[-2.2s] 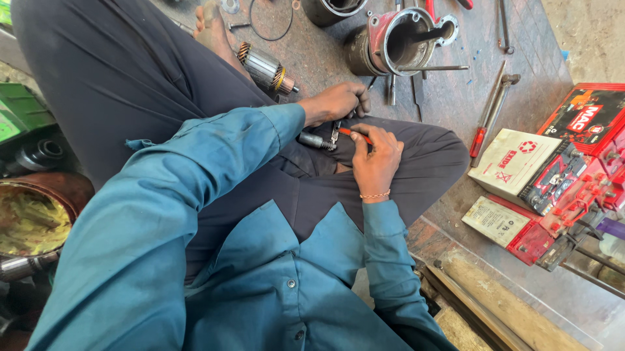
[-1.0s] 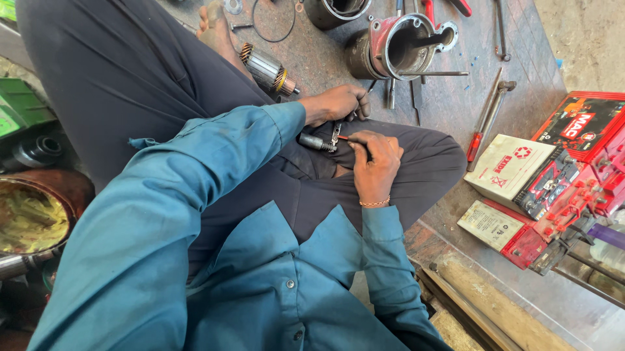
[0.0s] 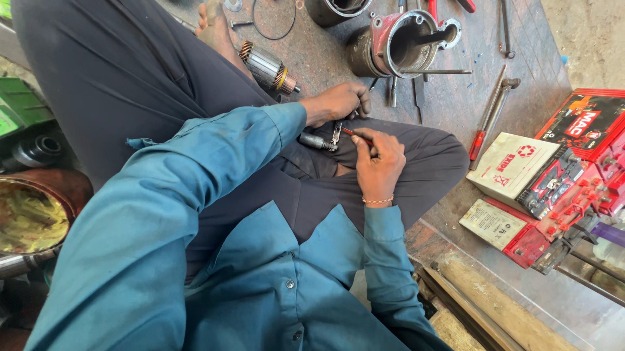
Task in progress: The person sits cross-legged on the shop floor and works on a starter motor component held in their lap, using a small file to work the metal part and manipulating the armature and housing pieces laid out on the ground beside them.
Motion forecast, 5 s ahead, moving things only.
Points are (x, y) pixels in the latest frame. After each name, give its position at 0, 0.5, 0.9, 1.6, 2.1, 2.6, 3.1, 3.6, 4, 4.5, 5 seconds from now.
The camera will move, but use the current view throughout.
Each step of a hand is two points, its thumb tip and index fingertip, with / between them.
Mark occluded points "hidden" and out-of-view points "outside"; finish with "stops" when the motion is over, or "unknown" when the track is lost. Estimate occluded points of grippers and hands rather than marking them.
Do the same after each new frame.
left hand: (357, 105)/(367, 110) (349, 98)/(357, 102) (351, 97)/(358, 102) (351, 97)/(359, 102) (350, 96)/(357, 100) (352, 97)/(358, 101) (353, 99)/(359, 104) stops

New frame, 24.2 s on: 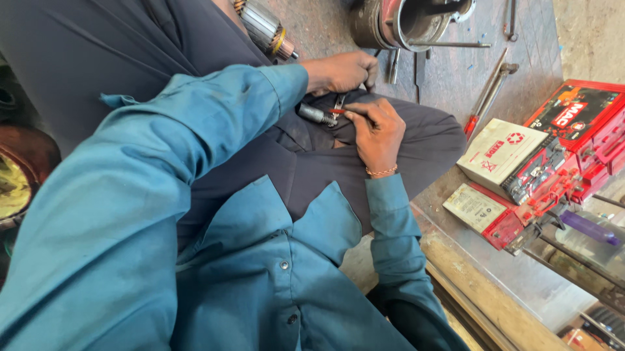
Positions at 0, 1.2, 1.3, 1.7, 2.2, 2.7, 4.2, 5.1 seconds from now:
small red file blade: (344, 112) (346, 114) (348, 109) (350, 108) (373, 100) (348, 134) (337, 125) (338, 124)
metal solenoid plunger with fork lever: (334, 114) (330, 118) (331, 116) (336, 116) (326, 113) (317, 108) stops
left hand: (363, 83)/(373, 87) (359, 84)/(364, 90) (359, 83)/(365, 89) (363, 81)/(367, 87) (353, 69)/(348, 62) (330, 69)/(307, 84) (317, 77)/(309, 84) (316, 77)/(309, 85)
right hand: (353, 113)/(352, 106) (351, 115)/(349, 107) (355, 111)/(354, 104) (358, 110)/(355, 102) (378, 105)/(381, 96) (347, 131)/(351, 126) (334, 122)/(337, 114) (335, 122)/(338, 117)

